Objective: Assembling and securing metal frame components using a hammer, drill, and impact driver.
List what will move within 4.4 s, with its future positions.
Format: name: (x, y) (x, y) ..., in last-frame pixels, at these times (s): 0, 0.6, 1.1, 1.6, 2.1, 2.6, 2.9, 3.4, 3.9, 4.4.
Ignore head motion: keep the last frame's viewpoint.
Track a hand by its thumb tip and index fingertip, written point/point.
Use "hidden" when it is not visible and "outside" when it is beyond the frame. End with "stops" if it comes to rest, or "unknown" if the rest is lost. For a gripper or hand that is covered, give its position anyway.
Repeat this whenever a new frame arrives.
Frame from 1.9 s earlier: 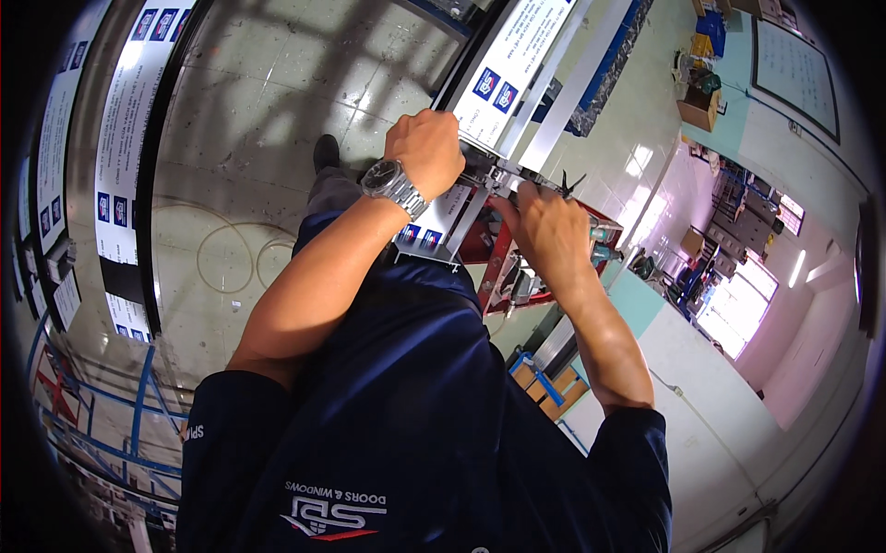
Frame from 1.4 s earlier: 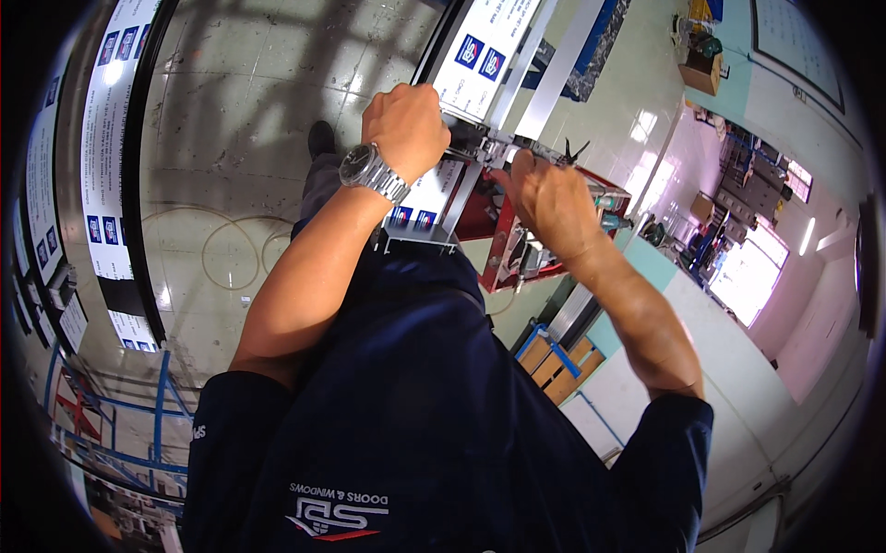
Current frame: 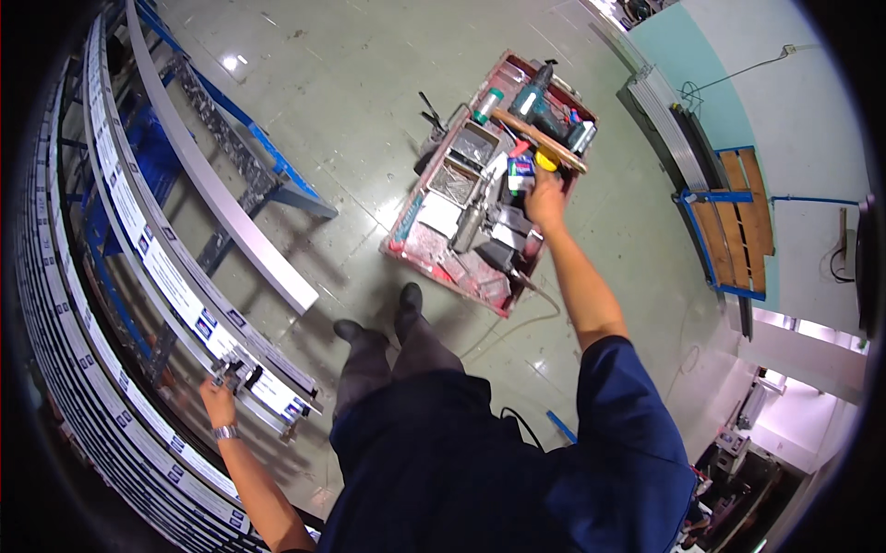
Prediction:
green-headed mallet with wooden handle: (533, 134) (533, 126) (429, 424) (320, 483) (306, 482) (296, 479) (308, 476) (306, 476) (436, 425) (536, 154)
long aluminium frame profile with corner bracket: (155, 263) (146, 250) (170, 270) (180, 277) (183, 283) (185, 283) (169, 267) (167, 275) (160, 263) (150, 244)
left hand: (226, 375)/(219, 376) (228, 379)/(226, 372) (245, 344)/(236, 325) (249, 340)/(232, 323) (249, 347)/(231, 329) (246, 347)/(230, 328) (246, 340)/(231, 321) (247, 343)/(233, 324) (246, 347)/(233, 321) (238, 372)/(221, 342)
right hand: (529, 189)/(539, 168) (556, 156)/(560, 151) (437, 403)/(425, 400) (326, 457)/(319, 463) (312, 458)/(307, 465) (302, 457)/(299, 466) (311, 453)/(308, 461) (313, 449)/(309, 458) (454, 419)/(459, 391) (546, 191)/(557, 169)

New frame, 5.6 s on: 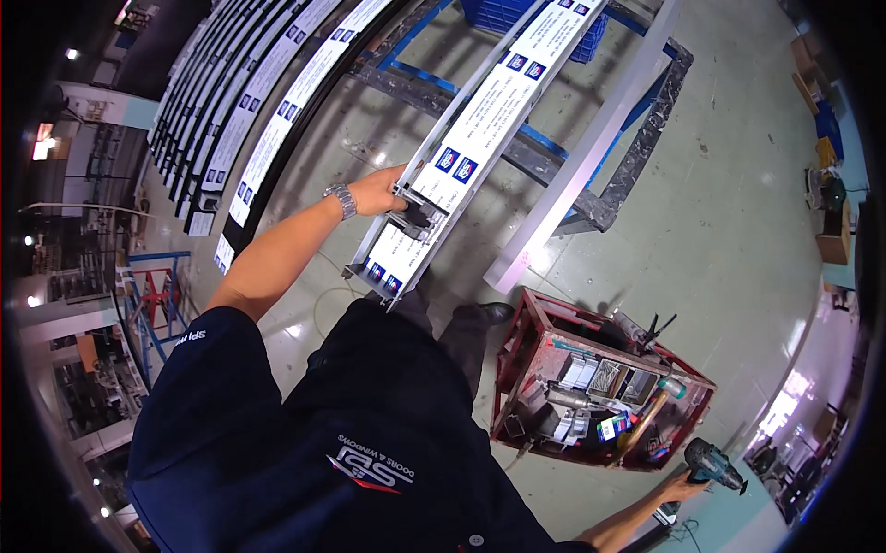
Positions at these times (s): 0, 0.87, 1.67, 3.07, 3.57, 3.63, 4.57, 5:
teal cordless drill: (710, 465) (497, 500) (491, 447) (480, 433) (465, 404) (461, 402) (429, 333) (438, 273)
long aluminium frame profile with corner bracket: (505, 94) (486, 141) (473, 148) (471, 168) (476, 164) (476, 163) (483, 154) (481, 139)
left hand: (403, 206)/(426, 168) (427, 210)/(441, 167) (414, 215)/(426, 170) (386, 249)/(406, 203) (397, 248)/(416, 196) (396, 247)/(416, 196) (413, 255)/(423, 206) (418, 241)/(425, 208)
right hand: (692, 469)/(710, 479) (435, 473)/(532, 446) (474, 458)/(493, 439) (431, 463)/(457, 451) (418, 458)/(447, 448) (416, 457)/(445, 447) (396, 368)/(424, 349) (402, 311)/(414, 295)

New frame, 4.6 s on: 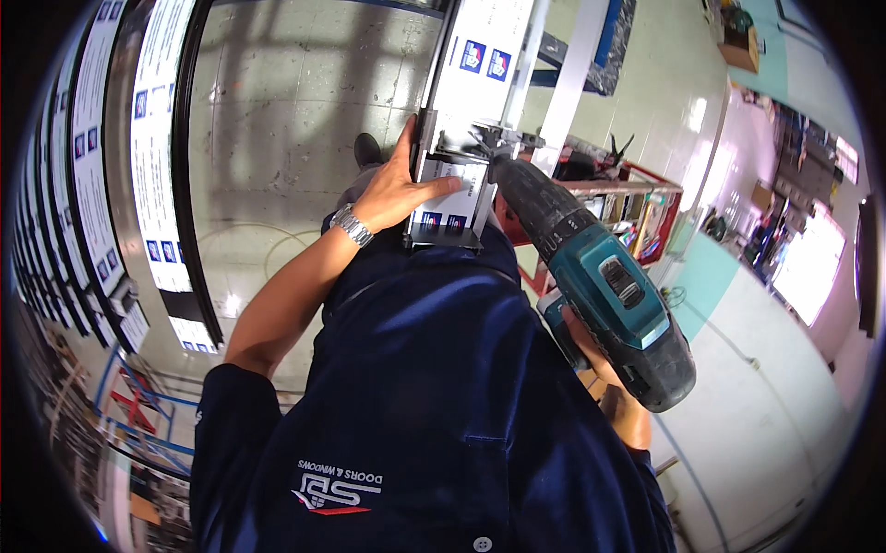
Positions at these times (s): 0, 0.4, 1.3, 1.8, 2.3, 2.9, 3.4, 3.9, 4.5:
teal cordless drill: (598, 276) (601, 224) (579, 177) (564, 184) (571, 189) (556, 181) (548, 184) (546, 180) (553, 172)
long aluminium frame profile with corner bracket: (489, 39) (494, 24) (502, 21) (497, 27) (505, 25) (501, 32) (495, 41) (494, 41) (499, 30)
right hand: (576, 319)/(583, 287) (573, 273)/(577, 252) (557, 233)/(561, 217) (562, 240)/(542, 184) (570, 248)/(562, 185) (565, 209)/(551, 159) (565, 209)/(553, 171) (552, 202)/(558, 180) (570, 219)/(557, 160)

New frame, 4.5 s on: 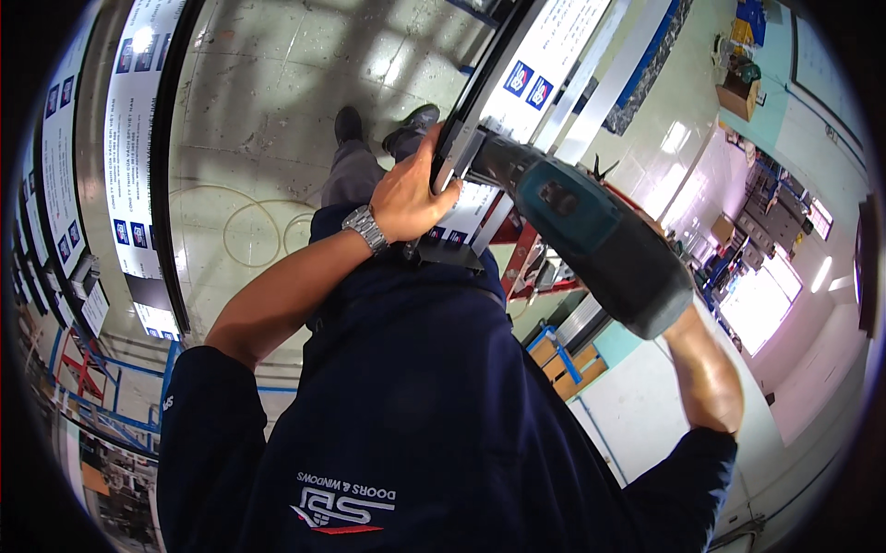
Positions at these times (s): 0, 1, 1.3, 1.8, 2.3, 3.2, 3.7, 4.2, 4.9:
teal cordless drill: (579, 228) (587, 286) (585, 288) (559, 267) (547, 272) (550, 269) (546, 272) (536, 259) (616, 333)
long aluminium frame profile with corner bracket: (544, 55) (552, 44) (548, 43) (554, 44) (549, 47) (546, 52) (545, 53) (549, 42) (563, 28)
right hand: (584, 273)/(586, 219) (573, 325)/(582, 274) (577, 326)/(582, 291) (566, 302)/(560, 265) (561, 288)/(574, 273) (555, 306)/(566, 268) (556, 294)/(564, 258) (562, 290)/(563, 241) (590, 350)/(605, 334)

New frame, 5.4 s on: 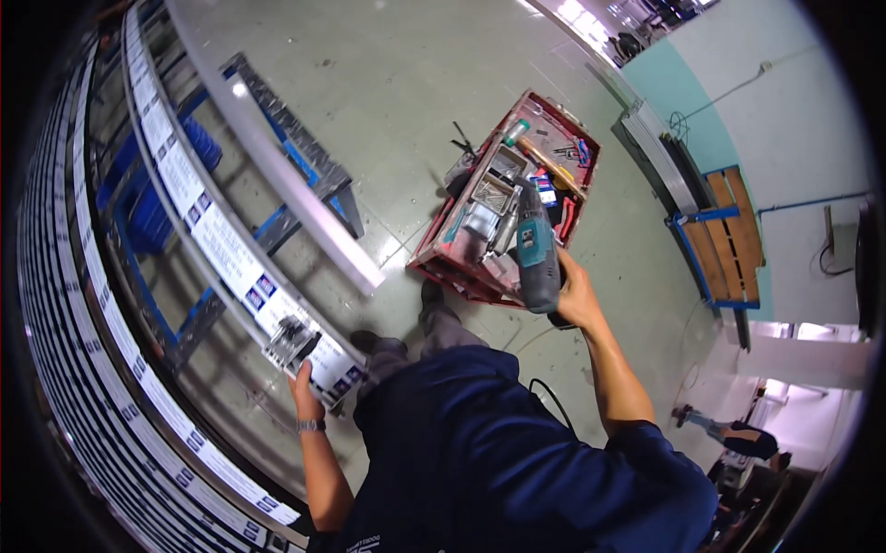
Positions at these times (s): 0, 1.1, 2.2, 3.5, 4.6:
teal cordless drill: (536, 246) (543, 131) (554, 134) stops
grey pneumatic impact driver: (504, 235) (504, 235) (495, 241) (515, 238) (419, 336)
long aluminium frame profile with corner bracket: (201, 214) (177, 159) stops
left hand: (304, 364)/(303, 351) (474, 244)/(468, 238) (469, 216)/(465, 219) (414, 290)/(417, 283) (297, 361)/(310, 355)
right hand: (535, 285)/(543, 246) (551, 148)/(557, 127) (496, 277)/(504, 248) (522, 260)/(528, 233) (446, 354)/(443, 333)

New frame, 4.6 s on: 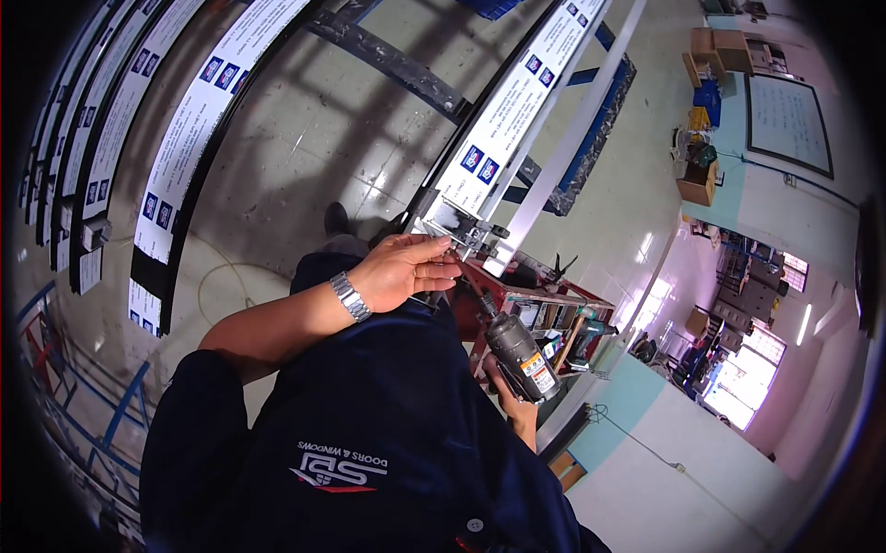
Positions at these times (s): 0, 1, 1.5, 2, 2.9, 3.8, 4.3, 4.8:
grey pneumatic impact driver: (518, 354) (513, 341) (520, 305) (496, 271) (481, 262) (474, 252) (510, 265) (502, 366)
long aluminium frame profile with corner bracket: (515, 111) (515, 111) (515, 111) (488, 125) (489, 129) (489, 132) (499, 120) (497, 123)
small metal screw: hidden hidden hidden (408, 221) (409, 223) (409, 223) (388, 211) (427, 256)
left hand: (442, 239)/(450, 250) (451, 243)/(459, 256) (438, 228)/(458, 239) (413, 228)/(422, 214) (414, 229)/(422, 212) (415, 229)/(423, 211) (398, 227)/(404, 216) (424, 236)/(434, 239)
right hand: (483, 366)/(495, 355) (489, 373)/(497, 352) (515, 357)/(520, 326) (502, 327)/(505, 289) (494, 324)/(494, 281) (490, 308)/(491, 269) (525, 322)/(522, 271) (480, 388)/(486, 356)

